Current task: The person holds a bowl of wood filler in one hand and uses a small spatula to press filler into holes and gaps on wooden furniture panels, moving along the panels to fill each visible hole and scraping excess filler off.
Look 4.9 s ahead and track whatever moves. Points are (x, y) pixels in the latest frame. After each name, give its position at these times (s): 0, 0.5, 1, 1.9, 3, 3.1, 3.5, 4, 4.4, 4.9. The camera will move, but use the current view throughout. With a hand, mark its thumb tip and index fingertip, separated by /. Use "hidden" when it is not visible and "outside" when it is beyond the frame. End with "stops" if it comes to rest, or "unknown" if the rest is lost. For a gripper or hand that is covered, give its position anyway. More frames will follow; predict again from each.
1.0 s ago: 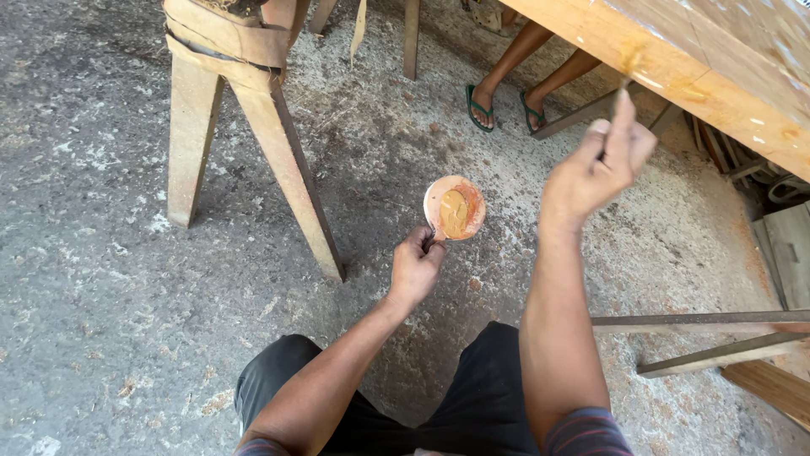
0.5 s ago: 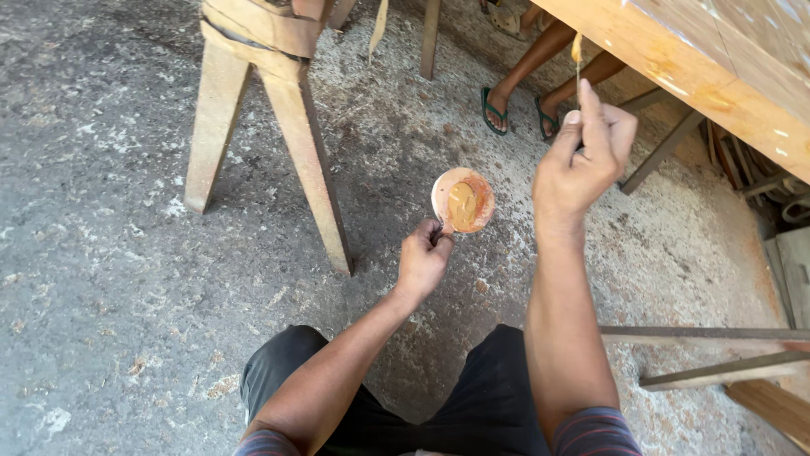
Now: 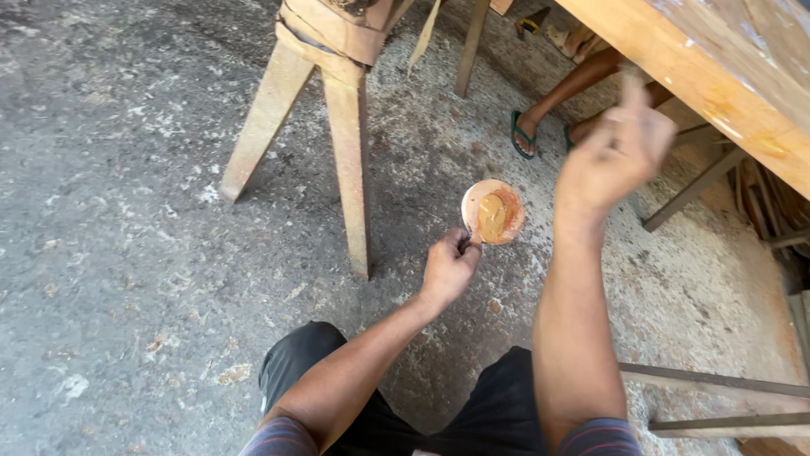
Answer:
round paddle dish of wood filler: (492, 212) (483, 203) (487, 203) (469, 189) (345, 280) (319, 279) (237, 205) outside outside outside
small dark-handled spatula: (629, 91) (629, 7) outside outside outside outside outside outside outside outside
left hand: (474, 246)/(472, 245) (467, 238)/(468, 235) (470, 236)/(469, 234) (460, 225)/(454, 223) (357, 356)/(341, 353) (328, 356)/(313, 353) (236, 282)/(221, 282) outside outside unknown
right hand: (616, 118)/(631, 74) (629, 18)/outside outside (582, 12)/outside outside outside outside outside outside outside

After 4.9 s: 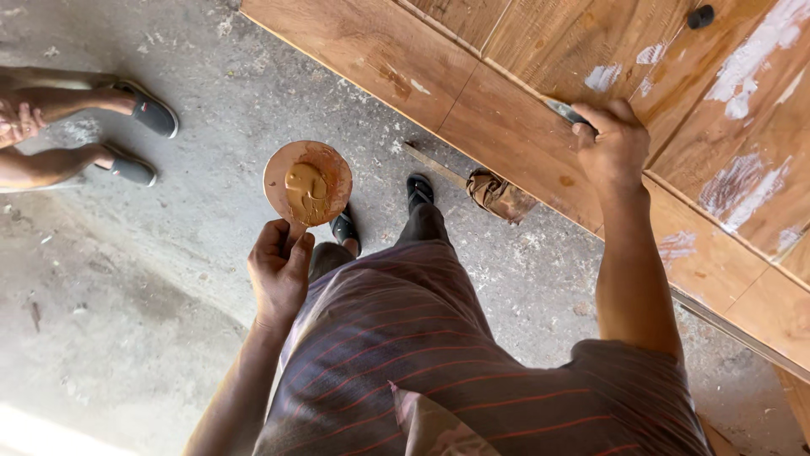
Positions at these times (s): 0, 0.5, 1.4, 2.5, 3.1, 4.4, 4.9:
round paddle dish of wood filler: (308, 184) (325, 169) (324, 166) (327, 159) (325, 155) (332, 160) (338, 149)
small dark-handled spatula: (576, 118) (566, 125) (584, 102) (508, 146) (506, 149) (481, 90) (464, 97)
left hand: (306, 237)/(303, 227) (328, 226)/(323, 216) (329, 226)/(324, 217) (332, 218)/(329, 213) (331, 216)/(326, 211) (341, 218)/(335, 216) (344, 208)/(337, 207)
right hand: (583, 124)/(581, 107) (579, 126)/(574, 113) (593, 118)/(593, 97) (522, 158)/(513, 142) (517, 165)/(507, 146) (492, 116)/(481, 102) (485, 108)/(475, 93)

